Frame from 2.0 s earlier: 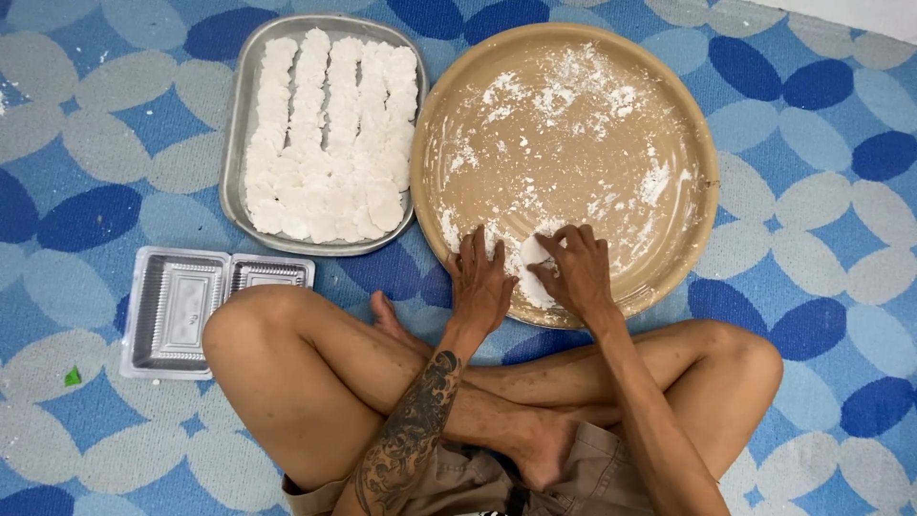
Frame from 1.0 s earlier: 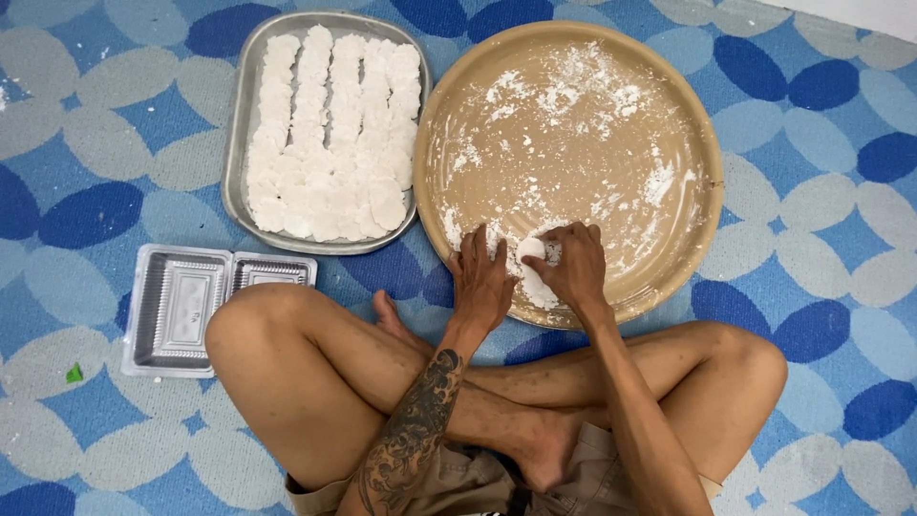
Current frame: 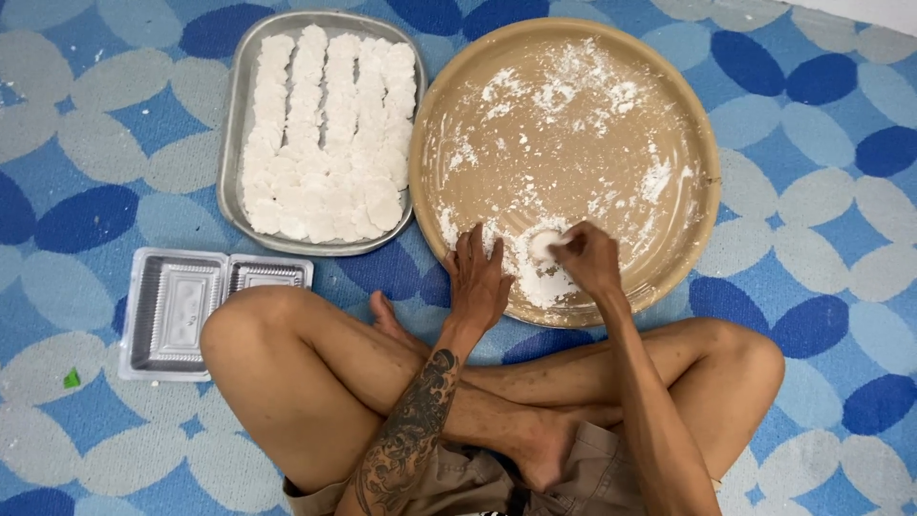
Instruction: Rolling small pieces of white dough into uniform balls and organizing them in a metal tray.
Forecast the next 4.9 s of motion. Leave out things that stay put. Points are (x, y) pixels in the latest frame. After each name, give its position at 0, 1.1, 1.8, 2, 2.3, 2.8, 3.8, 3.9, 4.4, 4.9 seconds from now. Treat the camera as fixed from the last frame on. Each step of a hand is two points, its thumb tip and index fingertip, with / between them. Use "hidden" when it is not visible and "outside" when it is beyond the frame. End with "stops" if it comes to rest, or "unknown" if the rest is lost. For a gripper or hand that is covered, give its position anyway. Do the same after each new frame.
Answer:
single flat white dough disc: (546, 245) (532, 245) (527, 250) (528, 251) (523, 255) (525, 260) (510, 268) (507, 260) (519, 255) (520, 256)
left hand: (512, 276)/(499, 244) (523, 243)/(520, 240) (525, 252)/(518, 246) (525, 253)/(519, 248) (520, 260)/(513, 253) (526, 267)/(518, 262) (509, 261)/(504, 266) (509, 254)/(504, 259) (514, 255)/(509, 252) (514, 259)/(508, 250)
right hand: (552, 250)/(562, 242) (535, 251)/(538, 255) (522, 259)/(528, 258) (525, 260)/(529, 261) (523, 268)/(528, 268) (528, 271)/(532, 276) (527, 270)/(522, 265) (530, 266)/(532, 254) (525, 262)/(530, 271) (520, 268)/(527, 276)

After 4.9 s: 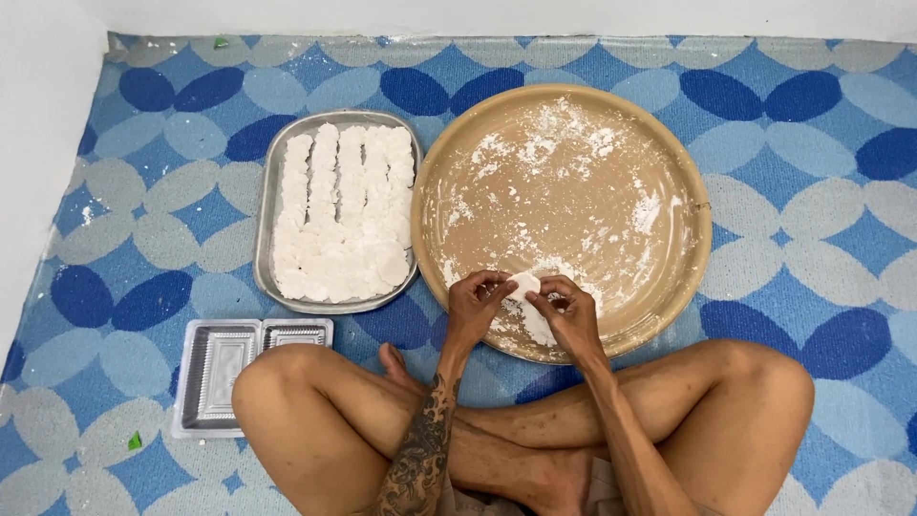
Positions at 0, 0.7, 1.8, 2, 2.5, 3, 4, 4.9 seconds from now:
single flat white dough disc: (524, 285) (524, 284) (510, 274) (474, 250) (393, 244) (391, 254) (354, 248) (354, 248)
left hand: (518, 288)/(512, 281) (522, 290)/(514, 284) (510, 277)/(507, 273) (470, 254)/(469, 248) (398, 255)/(392, 253) (384, 254)/(384, 255) (273, 192)/(272, 188) (242, 189)/(245, 183)
right hand: (526, 296)/(534, 303) (531, 289)/(533, 294) (517, 278)/(521, 275) (486, 252)/(491, 246) (404, 243)/(406, 235) (415, 250)/(416, 239) (311, 170)/(314, 142) (281, 184)/(290, 172)

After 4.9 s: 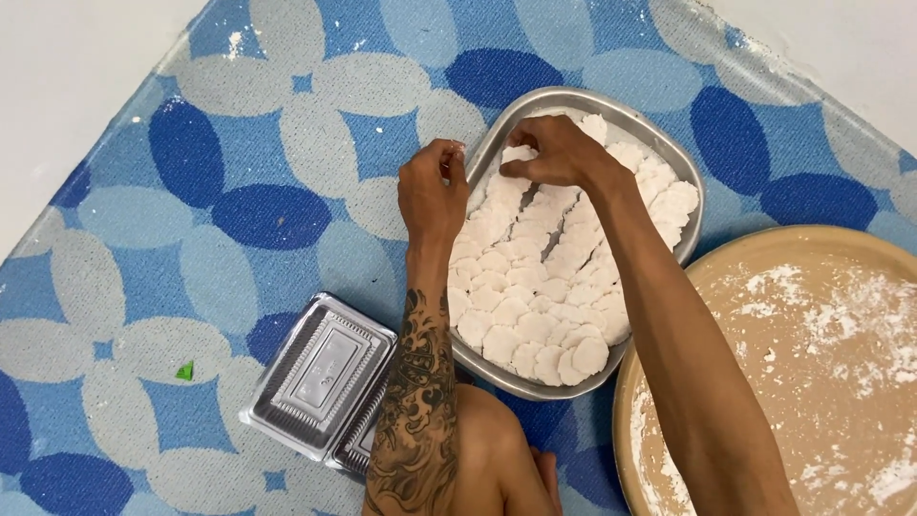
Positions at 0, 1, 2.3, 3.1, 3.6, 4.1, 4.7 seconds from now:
long row of overlapping dough discs: (509, 183) (476, 216) (717, 237) (722, 280) (731, 293) stops
small stack of dough discs: (467, 277) (467, 277) (467, 277) (467, 277) (467, 277) (445, 283) (442, 278)
left hand: (455, 158)/(462, 151) (443, 212)/(449, 210) (485, 199)/(496, 180) (487, 213)/(489, 194) (407, 221)/(416, 204) (416, 248)/(431, 241) (407, 232)/(423, 224)
right hand: (504, 173)/(512, 149) (468, 250)/(472, 203) (698, 256)/(731, 210) (716, 282)/(749, 240) (518, 277)/(523, 222) (458, 304)/(446, 237) (446, 300)/(442, 261)

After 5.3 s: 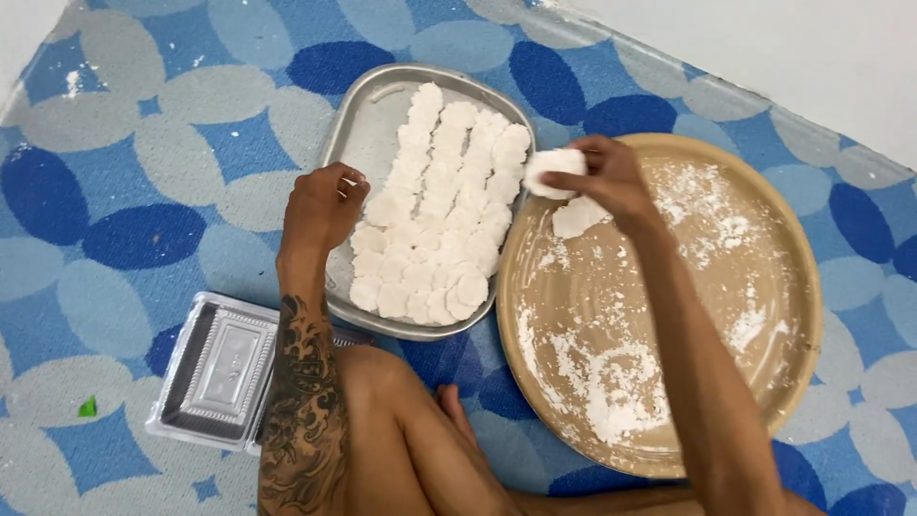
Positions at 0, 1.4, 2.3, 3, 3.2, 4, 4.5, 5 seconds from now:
small stack of dough discs: (555, 173) (548, 208) stops
curved row of overlapping dough discs: (411, 146) (411, 146) (417, 175) (401, 209) (401, 215) (404, 196) (511, 150) (667, 166)
left hand: (358, 189)/(360, 184) (358, 209)/(358, 199) (369, 211)/(371, 201) (386, 228)/(385, 217) (388, 239)/(383, 225) (383, 215)/(377, 200) (477, 159)/(471, 141) (639, 169)/(640, 155)
right hand: (539, 183)/(563, 154) (449, 116)/(458, 88) (407, 145)/(424, 128) (413, 246)/(400, 184) (419, 246)/(403, 184) (410, 213)/(412, 173) (516, 165)/(531, 124) (666, 178)/(708, 144)

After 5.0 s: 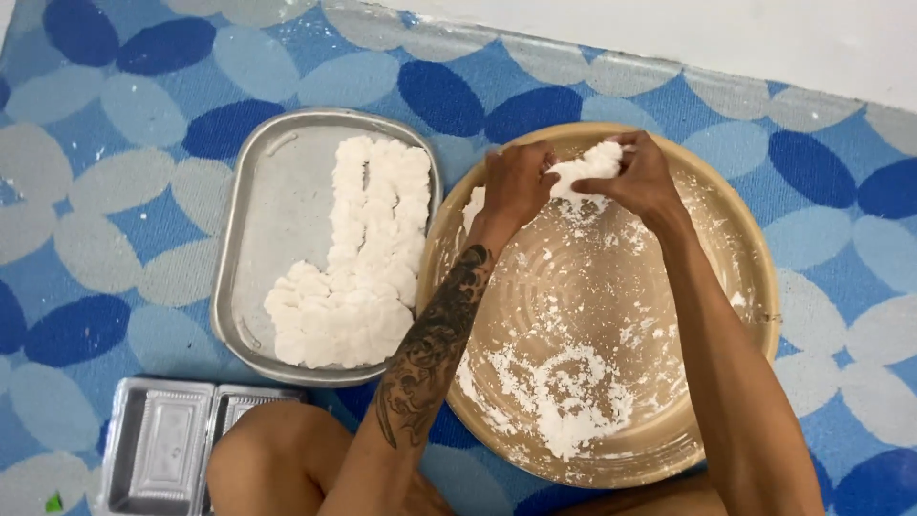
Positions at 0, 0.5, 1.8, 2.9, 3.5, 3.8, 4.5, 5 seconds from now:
curved row of overlapping dough discs: (586, 169) (567, 180) (569, 163) stops
wide clump of dough discs: (312, 312) (312, 312) (300, 317) (293, 274) (368, 171) (530, 149) (607, 160) (631, 162)
left hand: (558, 178)/(554, 165) (527, 192)/(526, 168) (323, 338)/(313, 281) (300, 287)/(300, 263) (369, 191)/(367, 160) (516, 172)/(518, 129) (567, 157)/(580, 135) (353, 166)/(354, 129)
right hand: (578, 183)/(615, 141) (578, 201)/(601, 150) (350, 335)/(320, 277) (334, 290)/(322, 253) (386, 202)/(392, 157) (529, 180)/(551, 136) (606, 168)/(623, 133) (437, 182)/(429, 141)

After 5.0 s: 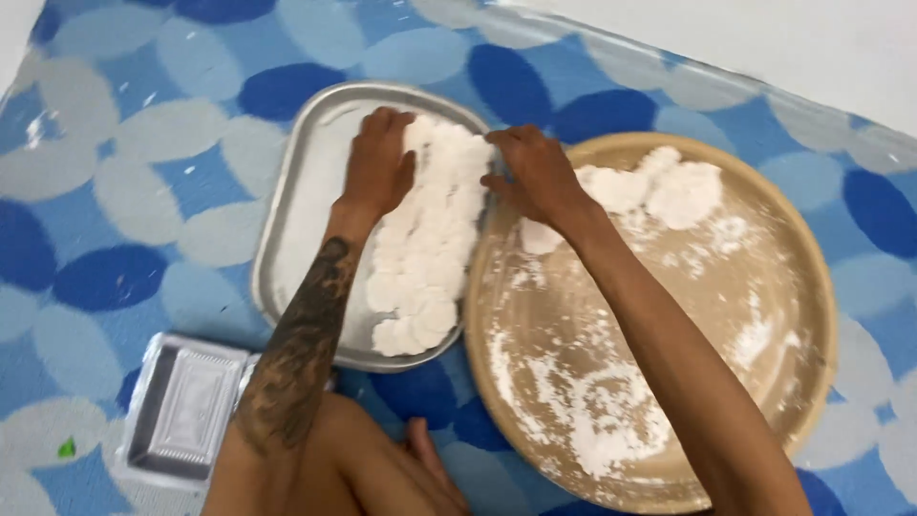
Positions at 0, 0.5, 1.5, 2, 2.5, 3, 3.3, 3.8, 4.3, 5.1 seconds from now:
small bunch of dough discs: (418, 152) (429, 128) (420, 150) (402, 111) (551, 149) (643, 177) (639, 193) (607, 201) stops
small bunch of dough discs: (450, 159) (461, 139) (457, 153) (451, 124) (618, 177) (676, 223) (650, 215) (644, 210) stops
small pile of dough discs: (398, 228) (398, 228) (398, 228) (398, 228) (398, 228) (398, 228) (398, 228) (398, 228) (398, 210) (393, 209)
left hand: (406, 157)/(412, 118) (419, 165)/(436, 90) (418, 170)/(422, 143) (408, 122)/(398, 97) (552, 167)/(548, 141) (616, 214)/(632, 157) (608, 211)/(631, 178) (425, 226)/(418, 165) (369, 194)/(372, 172) (368, 196)/(374, 180)
right hand: (492, 183)/(489, 139) (455, 172)/(463, 105) (468, 175)/(460, 142) (453, 139)/(465, 106) (623, 190)/(647, 158) (667, 237)/(688, 207) (650, 225)/(665, 192) (504, 207)/(494, 177) (398, 245)/(403, 181) (403, 215)/(403, 190)

